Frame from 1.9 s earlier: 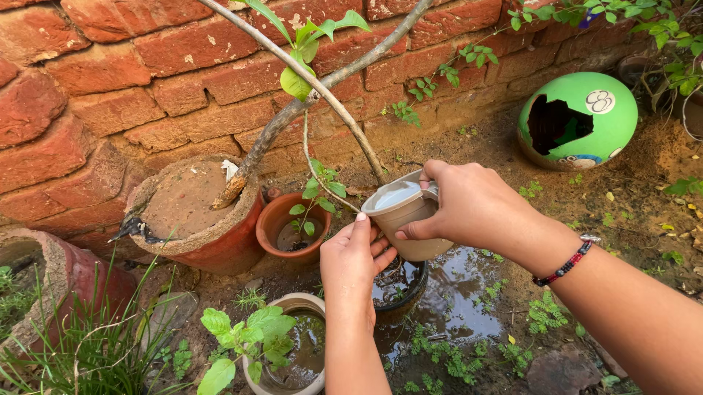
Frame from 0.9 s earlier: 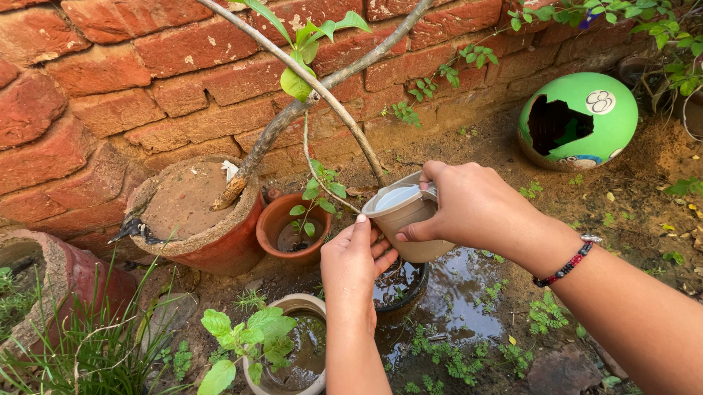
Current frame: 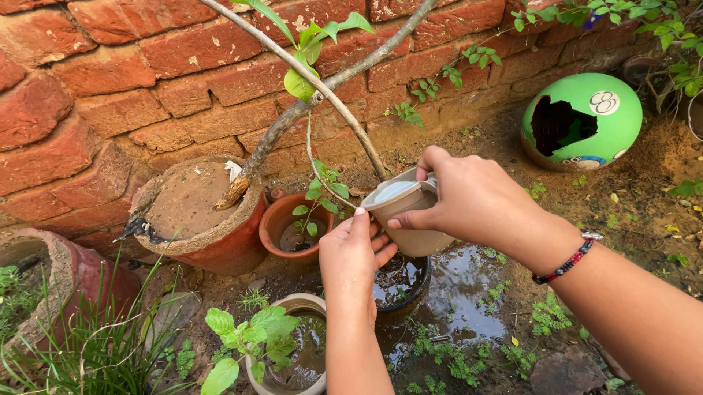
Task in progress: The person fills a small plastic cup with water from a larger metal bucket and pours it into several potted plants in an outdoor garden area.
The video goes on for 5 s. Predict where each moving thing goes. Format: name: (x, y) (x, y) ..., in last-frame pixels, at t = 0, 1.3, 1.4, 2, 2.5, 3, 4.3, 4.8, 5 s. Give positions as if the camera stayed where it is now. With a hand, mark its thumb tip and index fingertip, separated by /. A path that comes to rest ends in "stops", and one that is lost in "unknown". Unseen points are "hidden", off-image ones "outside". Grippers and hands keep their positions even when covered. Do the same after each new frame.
small beige plastic cup with handle: (409, 213) (408, 202) (408, 202) (409, 200) stops
right hand: (394, 228)/(429, 182) (396, 211)/(423, 156) (396, 209)/(424, 159) (393, 204)/(420, 153) (391, 202)/(418, 151) (390, 203)/(419, 151) (389, 201)/(415, 141) stops

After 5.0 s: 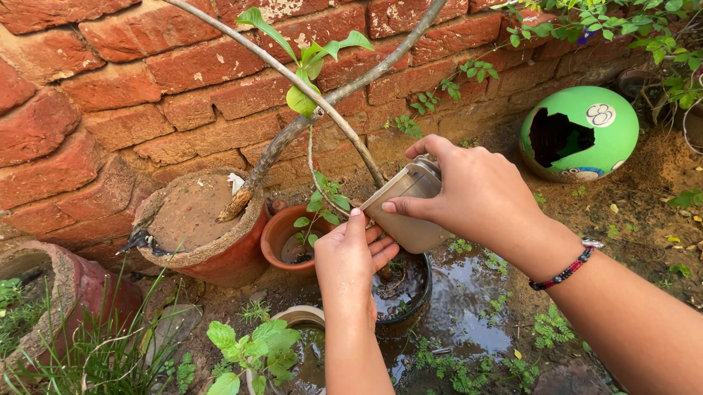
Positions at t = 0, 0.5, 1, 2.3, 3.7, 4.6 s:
right hand: (387, 209)/(419, 155) (386, 209)/(412, 151) (387, 206)/(411, 152) (385, 204)/(413, 146) (386, 201)/(414, 141) (386, 196)/(422, 138)

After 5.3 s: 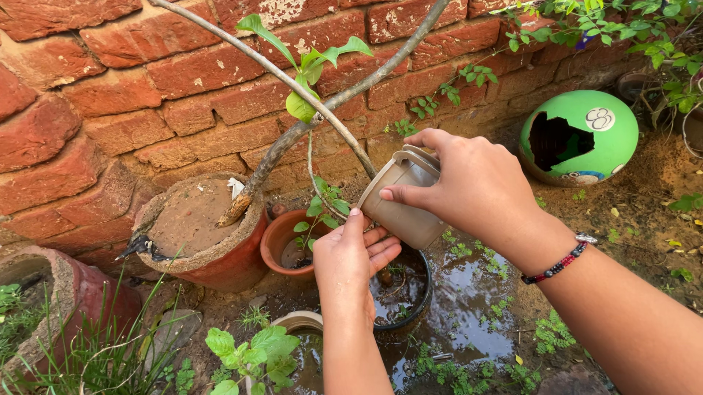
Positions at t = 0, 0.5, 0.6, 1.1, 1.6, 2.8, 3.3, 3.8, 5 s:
right hand: (383, 197)/(414, 144) (384, 197)/(413, 147) (384, 197)/(413, 146) (384, 198)/(412, 149) (385, 198)/(411, 148) (382, 198)/(407, 149) (380, 194)/(402, 148) (375, 192)/(396, 146) (373, 195)/(393, 150)

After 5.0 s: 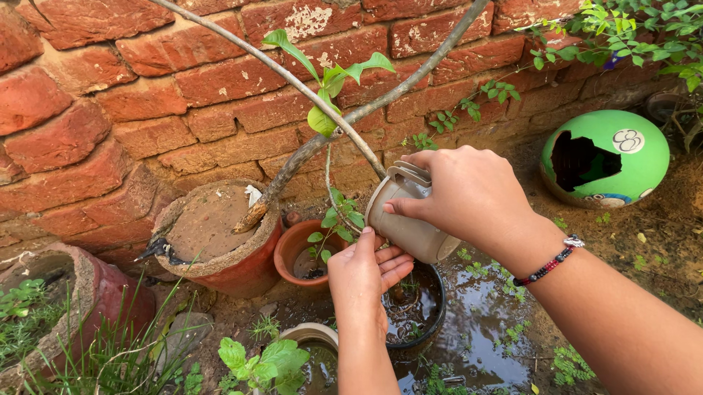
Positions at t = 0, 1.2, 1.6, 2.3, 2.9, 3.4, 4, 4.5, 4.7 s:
small beige plastic cup with handle: (413, 215) (406, 223) (394, 228) (403, 220) (404, 219) (457, 200) outside outside outside
left hand: (366, 229)/(391, 236) (358, 231)/(379, 231) (343, 239)/(362, 236) (343, 229)/(364, 225) (352, 222)/(365, 207) (400, 210)/(409, 195) outside outside outside
right hand: (390, 211)/(412, 167) (389, 220)/(416, 172) (393, 232)/(409, 197) (387, 246)/(436, 218) (399, 252)/(431, 224) (486, 254)/(494, 220) outside outside outside

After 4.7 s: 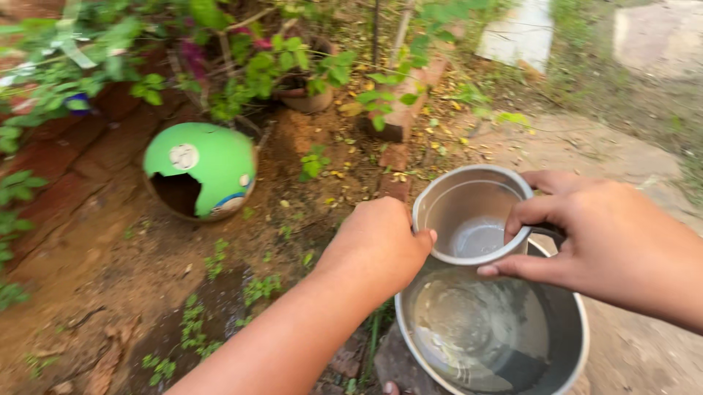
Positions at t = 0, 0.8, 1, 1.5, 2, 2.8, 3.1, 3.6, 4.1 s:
small beige plastic cup with handle: (475, 218) (494, 276) (496, 276) (506, 270) (505, 238) outside outside outside outside
left hand: (429, 233)/(409, 255) (475, 270)/(477, 263) (474, 271)/(482, 261) (485, 263)/(488, 258) (457, 209)/(444, 203) outside outside outside outside
right hand: (486, 272)/(508, 234) (501, 325)/(506, 287) (499, 322)/(502, 283) (502, 315)/(519, 286) (520, 292)/(550, 274) outside outside outside outside

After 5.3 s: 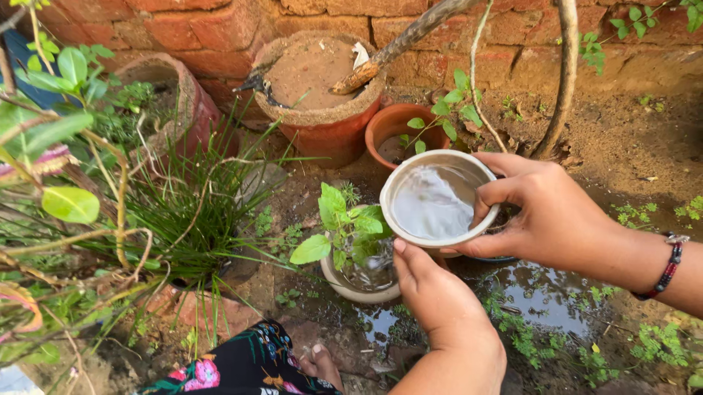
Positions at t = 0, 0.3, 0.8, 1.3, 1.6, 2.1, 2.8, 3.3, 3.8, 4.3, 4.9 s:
small beige plastic cup with handle: (438, 202) (443, 197) (445, 203) (451, 215) (451, 202) (446, 208) (417, 210) (422, 217) (415, 224) stops
left hand: (393, 239)/(411, 221) (399, 237)/(415, 219) (397, 244)/(419, 220) (405, 250)/(424, 226) (420, 250)/(419, 220) (412, 255)/(420, 226) (391, 256)/(397, 232) (398, 261)/(410, 236) (392, 266)/(407, 242) stops
right hand: (466, 247)/(478, 212) (469, 243)/(484, 207) (475, 248)/(482, 211) (472, 262)/(486, 224) (470, 251)/(490, 211) (463, 255)/(487, 219) (441, 255)/(452, 219) (442, 264)/(458, 229) (436, 270)/(449, 231) stops

